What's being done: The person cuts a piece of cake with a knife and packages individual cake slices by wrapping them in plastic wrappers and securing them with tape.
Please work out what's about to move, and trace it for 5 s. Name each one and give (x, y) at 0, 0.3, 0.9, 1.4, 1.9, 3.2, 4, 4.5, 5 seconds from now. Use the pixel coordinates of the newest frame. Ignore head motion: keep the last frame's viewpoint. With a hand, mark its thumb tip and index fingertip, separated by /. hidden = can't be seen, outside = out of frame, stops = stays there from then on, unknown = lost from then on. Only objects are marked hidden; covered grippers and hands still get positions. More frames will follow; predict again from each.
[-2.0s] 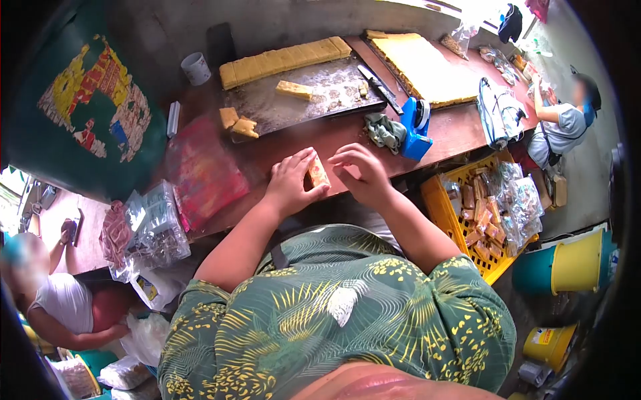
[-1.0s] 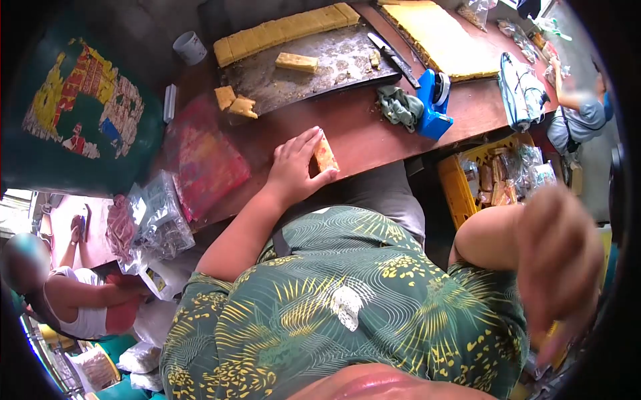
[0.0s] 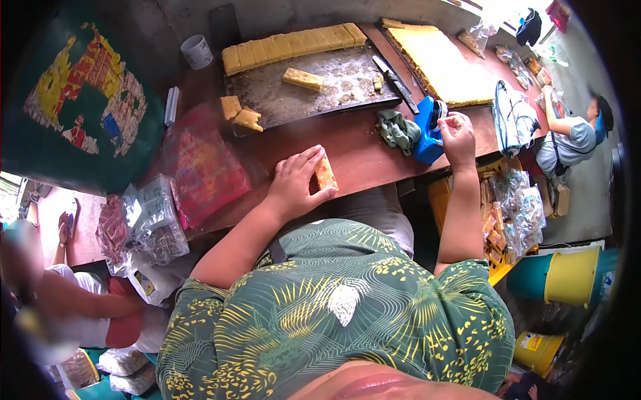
strip of clear tape: hidden hidden hidden hidden hidden (439, 123) (438, 160) (439, 158) (395, 178)
right hand: (439, 121)/(445, 115) (438, 116)/(443, 113) (440, 103)/(446, 102) (439, 107)/(447, 103) (445, 113)/(446, 107) (446, 122)/(446, 122) (451, 160)/(441, 164) (435, 157)/(439, 163) (393, 179)/(395, 177)

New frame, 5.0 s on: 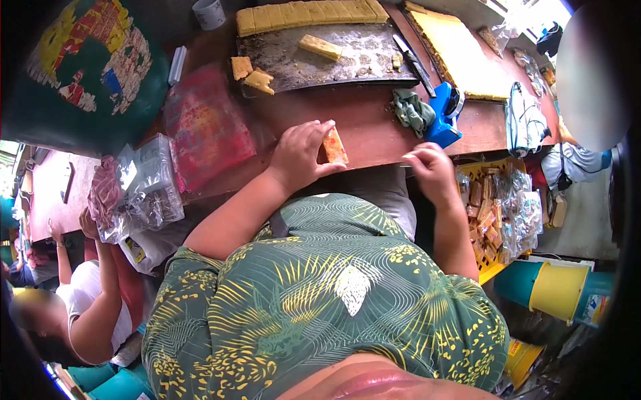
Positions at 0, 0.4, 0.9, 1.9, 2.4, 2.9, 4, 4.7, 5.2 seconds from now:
yellow cake slice: (320, 47) (320, 47) (320, 47) (320, 47) (320, 47) (320, 47) (385, 100) (324, 122) (325, 130)
clear plastic wrapper sheet: hidden hidden hidden hidden hidden (196, 108) (315, 124) (320, 132) (323, 131)
strip of clear tape: (407, 158) (338, 148) (334, 143) (336, 147) hidden hidden hidden hidden hidden
left hand: (341, 168)/(331, 123) (341, 168)/(330, 122) (339, 166)/(330, 117) (334, 174)/(332, 120) (325, 172)/(331, 130) (223, 124)/(210, 120) (347, 167)/(349, 140) (310, 163)/(290, 127) (308, 150)/(285, 117)
right hand: (405, 159)/(407, 158) (336, 157)/(339, 147) (331, 140)/(343, 133) (339, 165)/(343, 140) (358, 163)/(358, 143) (447, 110)/(455, 93) (397, 116)/(381, 103) (340, 137)/(337, 115) (347, 141)/(342, 114)

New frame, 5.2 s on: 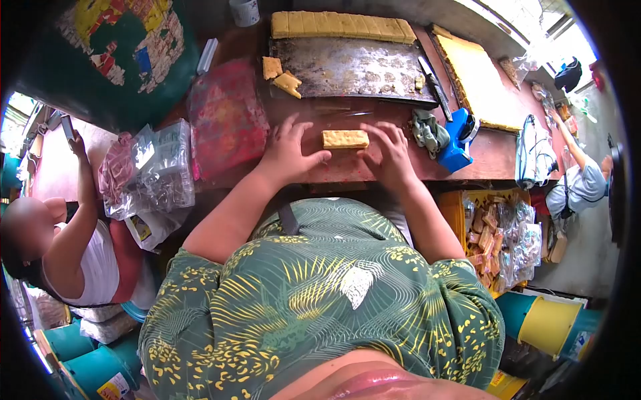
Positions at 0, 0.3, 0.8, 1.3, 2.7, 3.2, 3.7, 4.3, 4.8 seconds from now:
clear plastic wrapper sheet: (343, 140) (343, 140) (345, 136) (351, 138) (349, 146) (352, 145) (355, 150) (345, 149) (346, 143)
left hand: (326, 156)/(308, 122) (336, 114)/(327, 93) (340, 133)/(354, 105) (334, 139)/(341, 105) (325, 149)/(332, 121) (337, 153)/(335, 137) (339, 154)/(338, 147) (317, 141)/(314, 133) (321, 143)/(320, 133)
right hand: (364, 152)/(364, 127) (364, 186)/(356, 176) (360, 134)/(360, 122) (363, 140)/(367, 135) (367, 152)/(367, 133) (366, 152)/(369, 134) (363, 158)/(362, 148) (367, 146)/(371, 147) (365, 151)/(365, 142)

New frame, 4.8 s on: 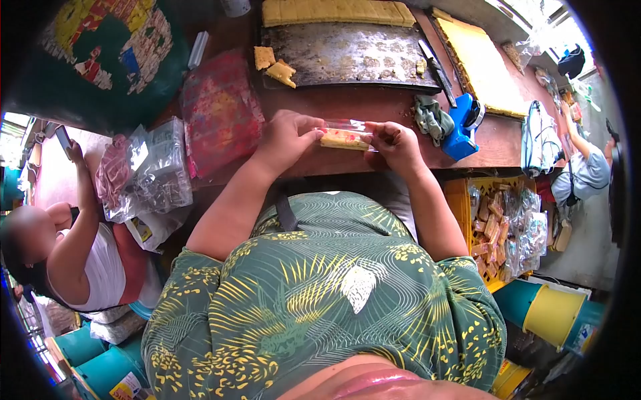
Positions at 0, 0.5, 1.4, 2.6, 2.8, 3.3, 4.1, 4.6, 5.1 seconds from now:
yellow cake slice: (345, 139) (344, 140) (362, 117) (359, 153) (360, 153) (359, 152) (357, 145) (357, 148) hidden
clear plastic wrapper sheet: (346, 133) (344, 140) (361, 120) (359, 153) (359, 153) (358, 152) (356, 145) (356, 147) hidden
strip of clear tape: hidden hidden hidden (472, 127) (472, 139) (466, 151) (360, 141) hidden hidden
left hand: (319, 134)/(318, 123) (313, 134)/(308, 130) (341, 120)/(344, 113) (355, 172)/(360, 133) (355, 172)/(360, 133) (356, 171)/(358, 141) (357, 162)/(359, 133) (354, 127)/(360, 109) (353, 133)/(358, 125)
right hand: (365, 140)/(365, 131) (377, 139)/(376, 132) (361, 159)/(382, 124) (473, 123)/(465, 128) (474, 139)/(472, 147) (464, 151)/(464, 159) (354, 159)/(365, 132) (349, 164)/(362, 138) (532, 179)/(549, 175)

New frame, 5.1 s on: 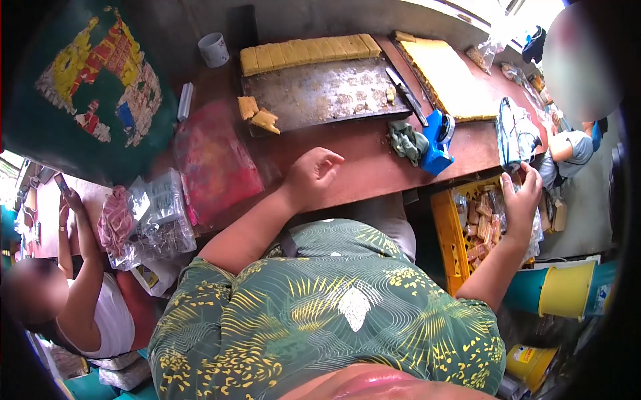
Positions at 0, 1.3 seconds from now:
left hand: (336, 169)/(339, 160) (363, 157)/(366, 149)
right hand: (509, 174)/(525, 165) (366, 39)/(378, 35)

